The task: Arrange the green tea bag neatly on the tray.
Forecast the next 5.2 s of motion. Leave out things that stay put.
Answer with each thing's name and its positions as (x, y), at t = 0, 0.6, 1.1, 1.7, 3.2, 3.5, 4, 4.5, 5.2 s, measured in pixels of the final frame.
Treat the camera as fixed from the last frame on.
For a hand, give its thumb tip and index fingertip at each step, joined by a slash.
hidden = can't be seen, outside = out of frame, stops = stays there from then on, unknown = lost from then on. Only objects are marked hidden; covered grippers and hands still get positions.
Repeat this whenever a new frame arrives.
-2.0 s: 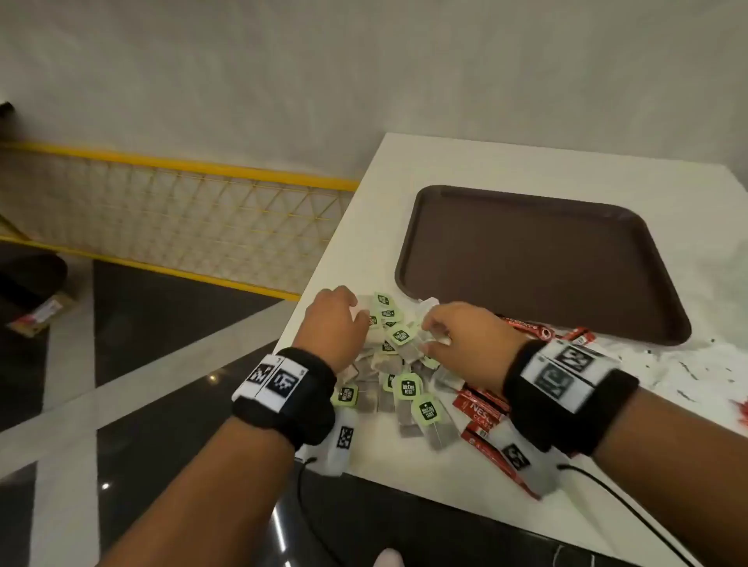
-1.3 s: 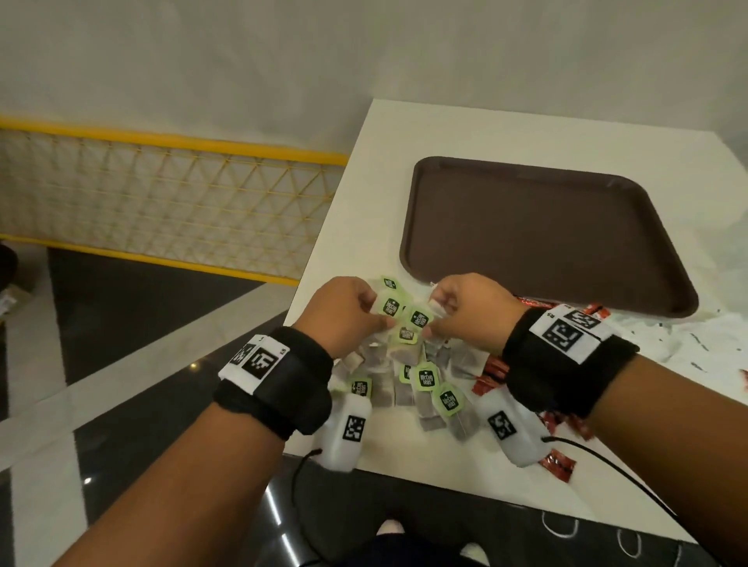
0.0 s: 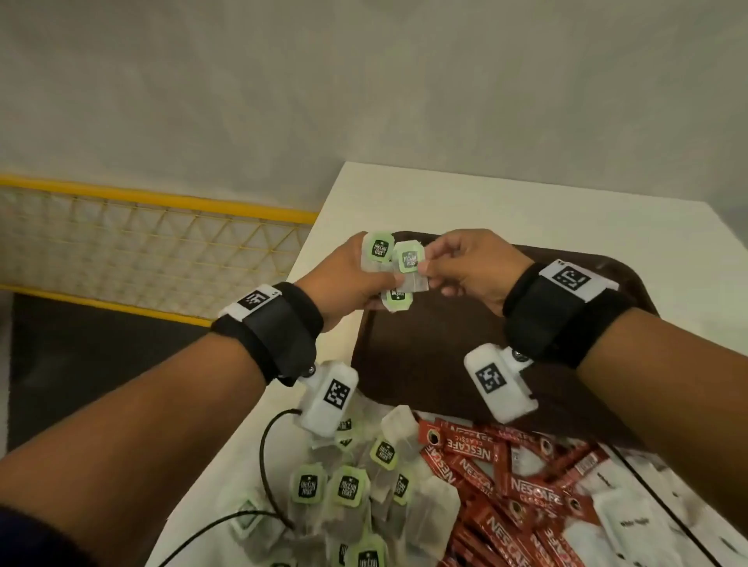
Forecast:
green-tagged tea bag: (410, 265) (404, 245) stops
green-tagged tea bag: (396, 297) (363, 255) (370, 252) (396, 214) (397, 254) stops
green-tagged tea bag: (378, 250) (342, 226) (350, 224) (359, 220) (374, 234) (378, 232) (397, 265) (399, 266) (398, 257)
green-tagged tea bag: hidden hidden hidden hidden hidden (364, 234) (363, 243) (376, 250) (400, 278)
left hand: (403, 282)/(410, 257) (356, 243)/(363, 232) (366, 245)/(368, 228) (372, 229)/(374, 224) (368, 238)/(378, 237) (374, 232)/(380, 235) (356, 232)/(363, 233) (368, 234)/(370, 239) (375, 280)/(372, 270)
right hand: (421, 268)/(422, 263) (408, 247)/(414, 246) (408, 248)/(417, 246) (403, 218)/(410, 213) (396, 237)/(411, 251) (379, 217)/(384, 229) (407, 265)/(406, 264) (405, 248)/(411, 257) (401, 276)/(410, 277)

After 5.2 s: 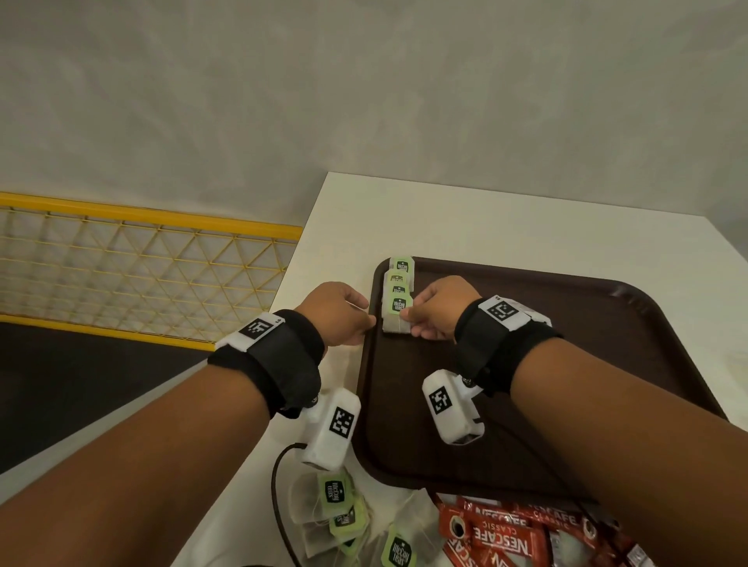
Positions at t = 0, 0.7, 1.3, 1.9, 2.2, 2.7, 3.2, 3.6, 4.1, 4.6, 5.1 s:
green-tagged tea bag: hidden hidden outside outside (409, 508) (420, 357) (411, 303) (393, 332) (390, 321) stops
green-tagged tea bag: hidden hidden hidden hidden hidden hidden (372, 321) (357, 320) (368, 323) (394, 323) (387, 342)
green-tagged tea bag: hidden (330, 505) (328, 520) (306, 514) (368, 473) (381, 366) (337, 313) (325, 310) (333, 311) (333, 301) (331, 311)
left hand: (372, 319)/(367, 306) (341, 345)/(335, 351) (331, 528)/(318, 480) (322, 518)/(323, 496) (348, 480)/(386, 456) (407, 387)/(403, 355) (367, 333)/(350, 307) (354, 328)/(338, 302) (363, 329)/(348, 305) (359, 310)/(352, 297) (349, 326)/(346, 309)
right hand: (402, 313)/(411, 312) (374, 378)/(387, 371) outside outside (398, 541)/(398, 482) (418, 371)/(421, 344) (424, 300)/(421, 294) (403, 325)/(405, 321) (397, 300)/(408, 314) (403, 327)/(404, 327) (394, 341)/(403, 346)

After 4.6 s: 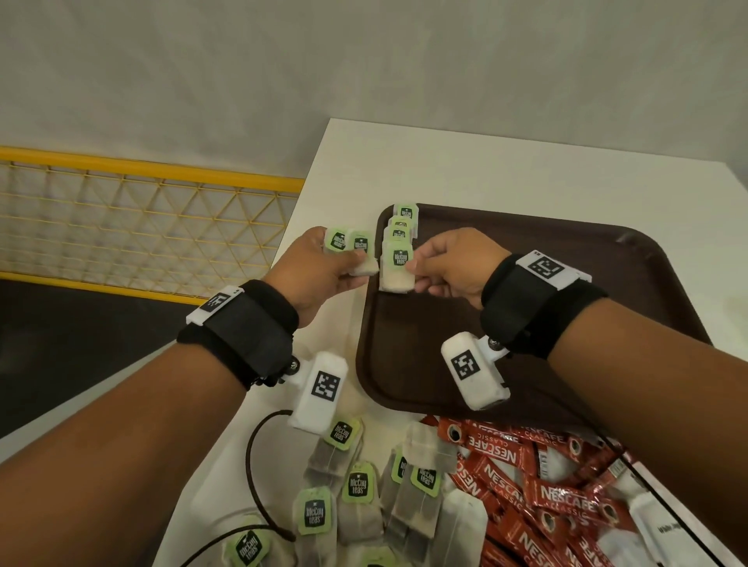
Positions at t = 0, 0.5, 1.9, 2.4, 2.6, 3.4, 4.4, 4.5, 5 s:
green-tagged tea bag: (397, 265) (391, 285) (393, 274) stops
green-tagged tea bag: (362, 251) (362, 264) (390, 299) stops
green-tagged tea bag: (338, 242) (336, 252) (358, 270) (379, 271) (391, 297) (391, 303) stops
green-tagged tea bag: hidden hidden hidden hidden hidden (318, 518) (311, 498) (313, 495) (317, 487)
left hand: (363, 252)/(357, 239) (354, 268)/(351, 252) (349, 264)/(357, 266) (371, 275)/(367, 278) (374, 295)/(371, 286) (344, 332)/(340, 321) (319, 521)/(342, 453) (322, 520)/(339, 455) (329, 509)/(331, 450)
right hand: (406, 268)/(408, 269) (398, 283)/(406, 288) (397, 298)/(405, 296) (388, 274)/(388, 283) (399, 309)/(400, 308) (396, 328)/(411, 328) (346, 535)/(357, 491) (345, 533)/(356, 470) (353, 521)/(355, 483)

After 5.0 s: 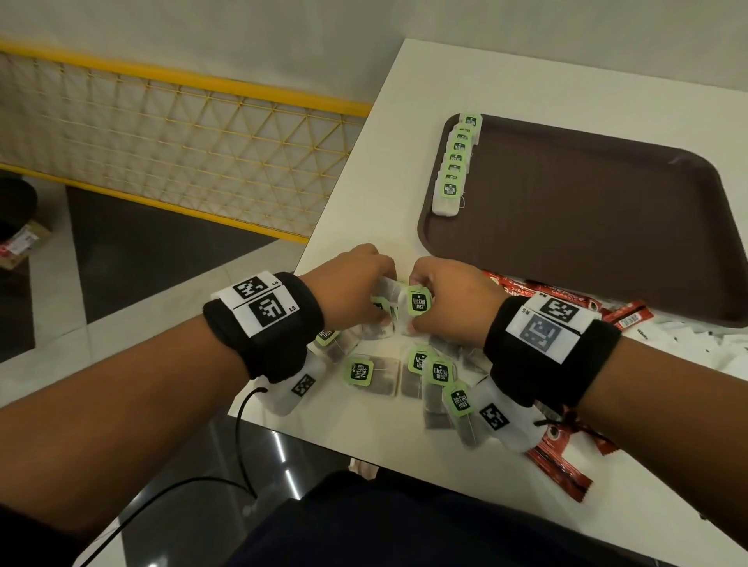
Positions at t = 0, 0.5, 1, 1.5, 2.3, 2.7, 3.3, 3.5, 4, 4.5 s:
green-tagged tea bag: (416, 305) (467, 236) (492, 162) (476, 161) (455, 184) (451, 178) (462, 145) stops
green-tagged tea bag: hidden (439, 252) (456, 194) (435, 190) (408, 184) (412, 185) (436, 171) (451, 167) (444, 218) (442, 218)
green-tagged tea bag: hidden (389, 213) (429, 164) (436, 159) (390, 155) (390, 156) (404, 154) (401, 163) (392, 172) (403, 182)
green-tagged tea bag: (381, 304) (388, 246) (421, 202) hidden hidden hidden hidden hidden (395, 203) (394, 207)
left hand: (390, 318)/(393, 283) (395, 245)/(395, 236) (437, 195)/(456, 180) (463, 185)/(458, 177) (418, 173)/(405, 169) (418, 178)/(411, 172) (434, 174)/(423, 167) (426, 173)/(416, 171) (415, 178)/(403, 177) (407, 191)/(411, 186)
right hand: (408, 322)/(413, 294) (447, 268)/(453, 237) (466, 200)/(469, 177) (454, 210)/(457, 188) (453, 206)/(454, 206) (448, 200)/(456, 211) (440, 174)/(450, 176) (457, 164)/(469, 156) (449, 212)/(457, 203) (443, 212)/(456, 205)

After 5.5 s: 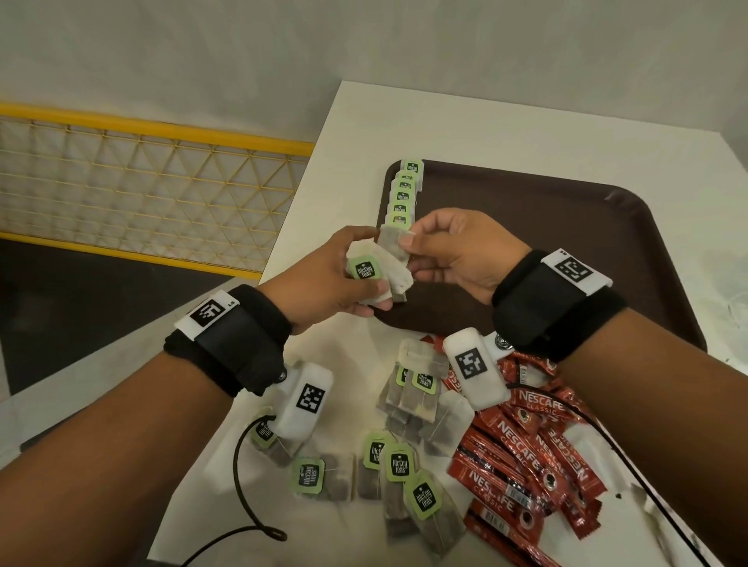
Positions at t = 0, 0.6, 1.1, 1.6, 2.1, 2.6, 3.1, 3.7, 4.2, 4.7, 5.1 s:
green-tagged tea bag: (394, 243) (391, 230) (385, 235) (397, 294) stops
green-tagged tea bag: (395, 275) hidden hidden hidden (347, 260) (399, 227) (423, 195) (425, 206) (437, 177) (447, 139) (441, 177)
green-tagged tea bag: (367, 274) (361, 255) (342, 231) (323, 245) (324, 249) (374, 202) (390, 194) (408, 219) (408, 161) (392, 139) (386, 151)
left hand: (388, 286)/(382, 235) (364, 231)/(369, 229) (371, 229)/(365, 224) (350, 237)/(343, 235) (329, 253)/(338, 240) (385, 206)/(398, 206) (396, 201)/(383, 173) (420, 187)/(426, 210) (428, 180)/(417, 168) (386, 143)/(402, 133) (380, 154)/(390, 145)
right hand: (400, 241)/(407, 239) (400, 245)/(411, 231) (403, 228)/(401, 218) (397, 292)/(403, 284) (390, 298)/(408, 281) (394, 224)/(401, 221) (432, 205)/(439, 197) (440, 203)/(442, 193) (448, 174)/(449, 164) (459, 141)/(463, 137) (450, 173)/(454, 172)

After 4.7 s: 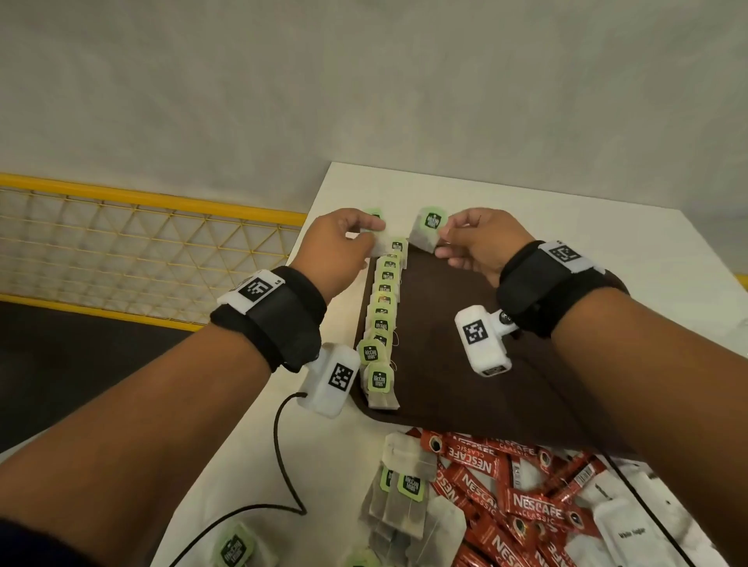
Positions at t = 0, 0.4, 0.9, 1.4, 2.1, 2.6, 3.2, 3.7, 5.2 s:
green-tagged tea bag: (428, 228) (424, 257) (417, 255) (417, 252) stops
green-tagged tea bag: (375, 230) (370, 238) (373, 247) (387, 241) (422, 256) (417, 264) stops
bunch of green-tagged tea bags: outside outside outside outside outside outside outside outside (392, 514)
left hand: (369, 234)/(384, 226) (364, 241)/(374, 233) (373, 254)/(365, 237) (379, 251)/(364, 232) (362, 238)/(353, 229) (348, 250)/(339, 242) (317, 469)/(308, 464) outside/(239, 520) outside
right hand: (439, 230)/(443, 228) (433, 254)/(437, 253) (425, 256)/(431, 263) (403, 227)/(403, 247) (427, 261)/(432, 260) (424, 262)/(439, 273) (396, 489)/(410, 472) outside outside/(386, 516)

